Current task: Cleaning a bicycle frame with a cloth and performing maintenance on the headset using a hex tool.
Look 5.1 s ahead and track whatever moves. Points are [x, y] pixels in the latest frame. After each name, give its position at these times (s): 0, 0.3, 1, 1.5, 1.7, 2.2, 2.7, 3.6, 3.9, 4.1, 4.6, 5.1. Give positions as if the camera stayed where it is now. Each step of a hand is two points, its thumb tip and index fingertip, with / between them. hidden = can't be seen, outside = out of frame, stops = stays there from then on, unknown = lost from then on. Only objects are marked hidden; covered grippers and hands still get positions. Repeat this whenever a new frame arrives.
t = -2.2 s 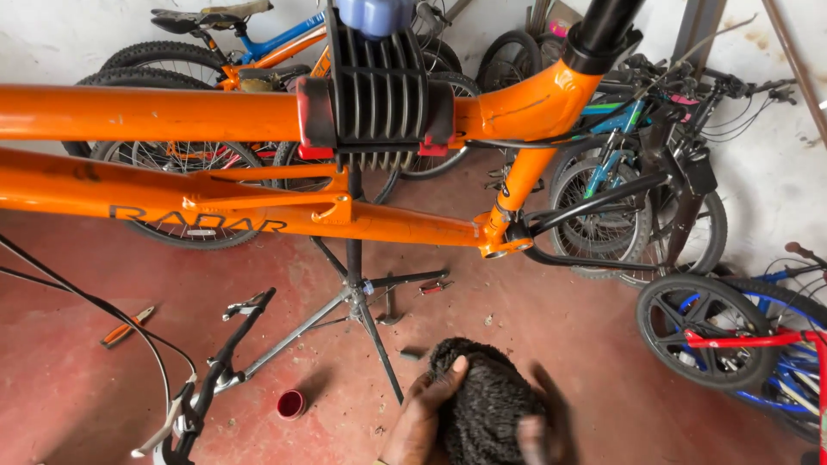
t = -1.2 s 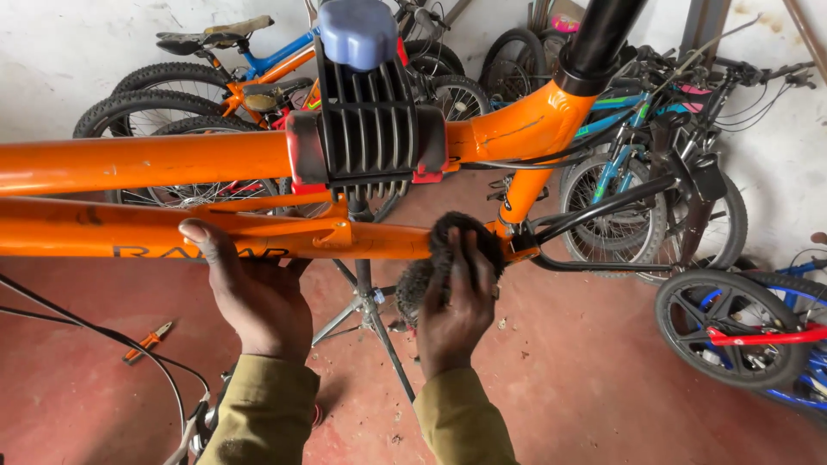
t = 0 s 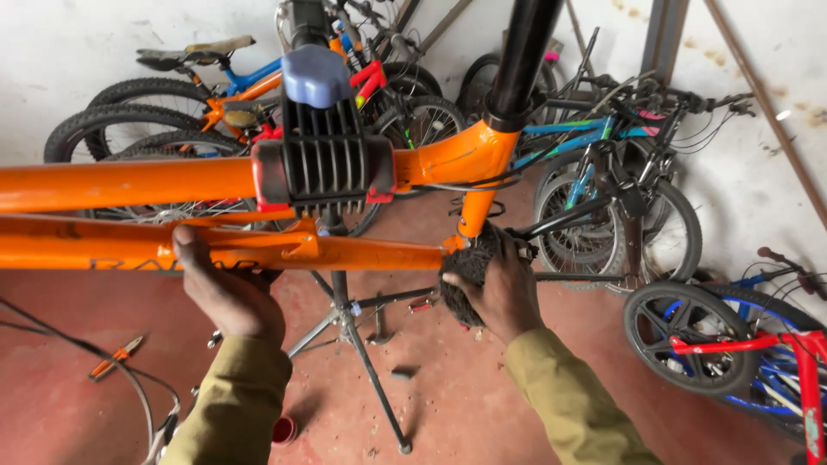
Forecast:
dark grey fluffy cloth with red patch: [470, 271] [459, 279] [458, 234] [473, 296] [451, 360] outside outside outside outside outside outside outside
left hand: [183, 232]/[209, 225] [180, 228]/[212, 225] [166, 221]/[201, 228] [205, 263]/[245, 275] [369, 404]/[370, 410] outside/[260, 453] outside outside outside outside outside outside
right hand: [438, 271]/[482, 235] [457, 270]/[489, 258] [451, 230]/[507, 221] [461, 250]/[471, 243] [448, 332]/[436, 310] outside/[333, 446] outside outside outside outside outside outside

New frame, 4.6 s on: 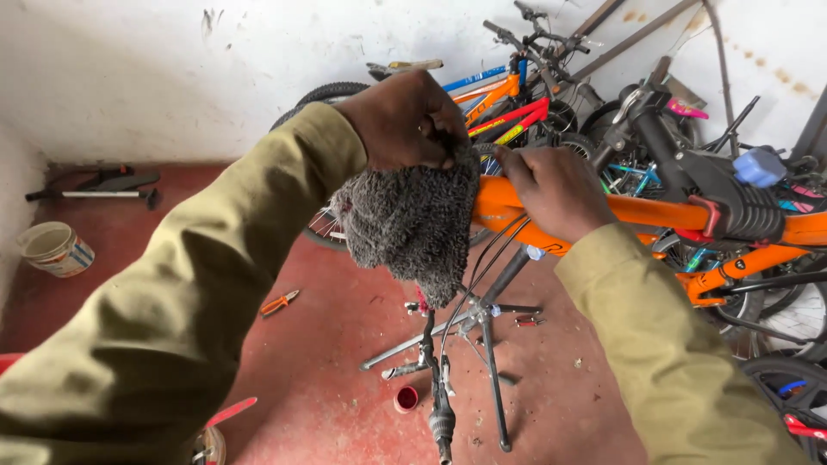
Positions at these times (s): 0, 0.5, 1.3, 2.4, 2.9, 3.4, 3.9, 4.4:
dark grey fluffy cloth with red patch: [413, 220] [428, 238] [430, 252] [459, 245] [448, 275] [477, 296] [509, 292] [514, 262]
left hand: [450, 159]/[465, 154] [441, 157]/[445, 150] [439, 208]/[433, 184] [450, 214]/[446, 179] [449, 197]/[439, 190] [495, 250]/[480, 244] [475, 177]/[435, 148] [466, 202]/[461, 172]
right hand: [499, 152]/[534, 186] [497, 154]/[521, 204] [496, 164]/[516, 202] [496, 164]/[517, 202] [500, 163]/[520, 206] [486, 206]/[486, 196] [516, 184]/[513, 191] [447, 152]/[444, 161]

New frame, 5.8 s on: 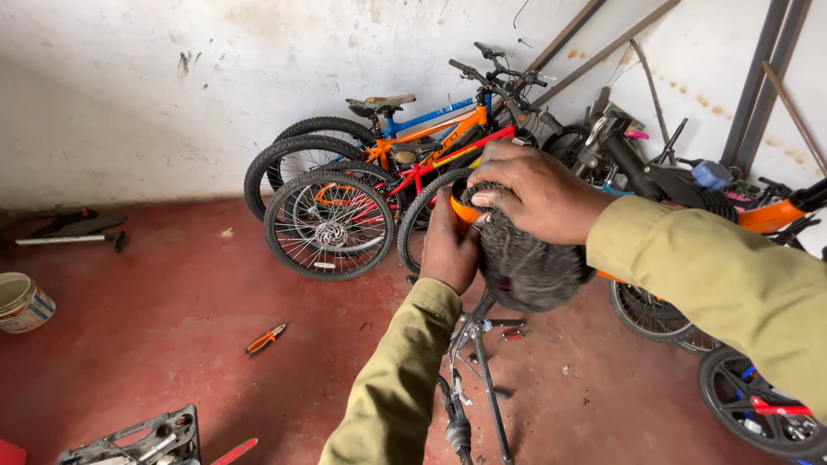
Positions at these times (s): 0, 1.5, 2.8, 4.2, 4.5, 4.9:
dark grey fluffy cloth with red patch: [530, 262] [532, 248] [490, 298] [480, 282] [484, 275] [474, 270]
left hand: [489, 215]/[467, 197] [494, 226]/[475, 209] [480, 232]/[465, 210] [441, 211]/[431, 218] [460, 223]/[452, 217] [455, 231]/[447, 213]
right hand: [475, 201]/[474, 189] [497, 173]/[520, 171] [485, 240]/[495, 238] [460, 197]/[468, 195] [455, 201]/[465, 197] [452, 190]/[462, 195]

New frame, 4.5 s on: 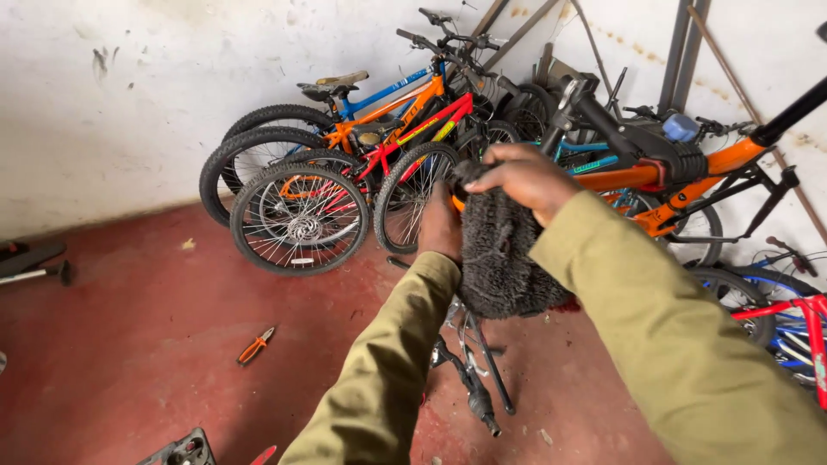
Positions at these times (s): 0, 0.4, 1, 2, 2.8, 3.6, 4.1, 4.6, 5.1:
dark grey fluffy cloth with red patch: [507, 252] [498, 249] [491, 253] [487, 226] [491, 243] [483, 252] [479, 254] [473, 266] [480, 261]
left hand: [470, 204]/[459, 198] [464, 212]/[453, 195] [448, 221]/[449, 200] [459, 216]/[453, 191] [470, 218]/[450, 196] [461, 217]/[451, 206] [471, 217]/[454, 199] stops
right hand: [469, 184]/[476, 178] [467, 174]/[475, 177] [466, 183]/[457, 171] [438, 151]/[451, 119] [476, 181]/[516, 157] [456, 206]/[461, 185] [482, 216]/[464, 188] [478, 220]/[473, 208] [469, 220]/[466, 189]

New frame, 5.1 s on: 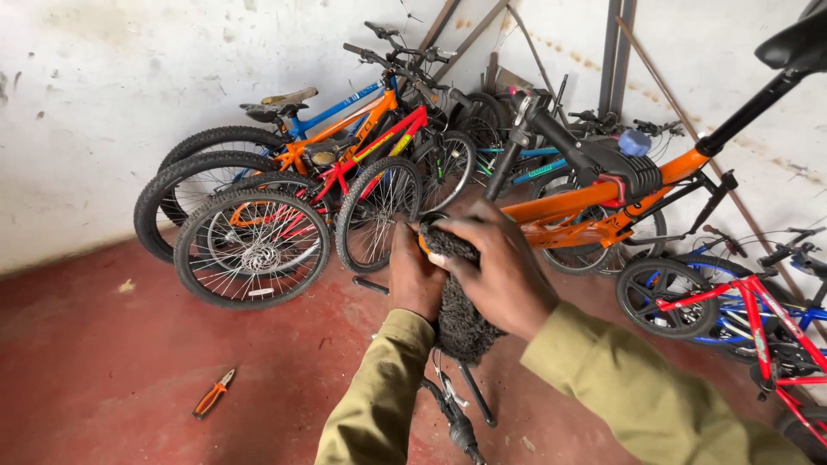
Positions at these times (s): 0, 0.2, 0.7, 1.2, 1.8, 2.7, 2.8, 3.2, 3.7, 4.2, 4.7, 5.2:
dark grey fluffy cloth with red patch: [460, 304] [450, 298] [457, 309] [454, 317] [418, 352] [413, 304] [410, 304] [432, 300] [433, 302] [438, 301] [433, 294] [440, 298]
left hand: [441, 252]/[425, 232] [447, 250]/[425, 230] [429, 254]/[421, 231] [436, 267]/[417, 240] [407, 292]/[397, 302] [419, 233]/[430, 240] [421, 229]/[426, 245] [413, 233]/[421, 239] [420, 237]/[422, 232] [414, 242]/[432, 249] [409, 244]/[419, 250] [418, 235]/[435, 241]
right hand: [444, 260]/[437, 226] [458, 267]/[433, 222] [457, 238]/[451, 221] [489, 298]/[480, 273] [440, 296]/[434, 285] [438, 224]/[445, 201] [436, 223]/[445, 201] [432, 225]/[446, 205] [426, 225]/[446, 209] stops

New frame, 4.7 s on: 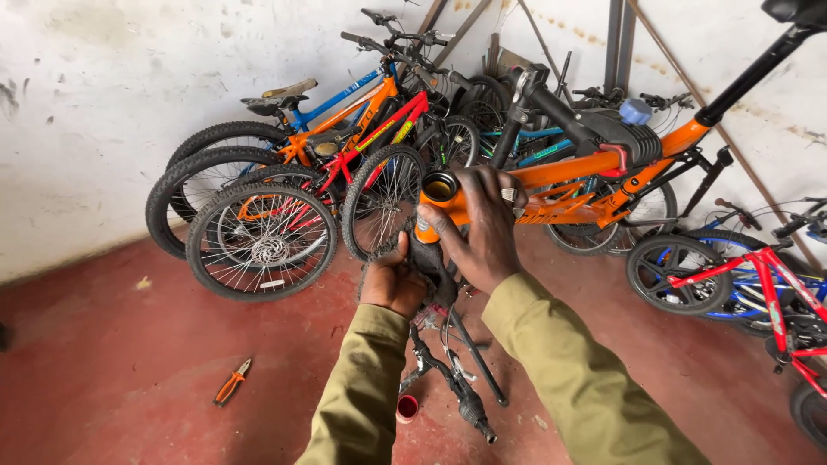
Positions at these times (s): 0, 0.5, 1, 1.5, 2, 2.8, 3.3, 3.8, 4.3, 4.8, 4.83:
dark grey fluffy cloth with red patch: [433, 274] [440, 277] [380, 266] [448, 283] [382, 277] [385, 282] [435, 300] [400, 293] [435, 286] [423, 274] [420, 275]
left hand: [408, 226]/[418, 232] [416, 216]/[433, 222] [415, 215]/[441, 223] [416, 230]/[430, 228] [415, 235]/[436, 244] [414, 229]/[427, 226] [416, 237]/[431, 245] [434, 235]/[448, 230] [419, 237]/[431, 225] [397, 248]/[413, 250] [397, 251]/[411, 253]
right hand: [422, 208]/[445, 185] [421, 207]/[445, 186] [422, 207]/[444, 189] [417, 217]/[445, 189] [412, 220]/[440, 193] [413, 223]/[441, 193] [411, 220]/[440, 193] [414, 225]/[443, 196] [414, 233]/[444, 195] [458, 227]/[462, 192] [466, 229]/[472, 203]

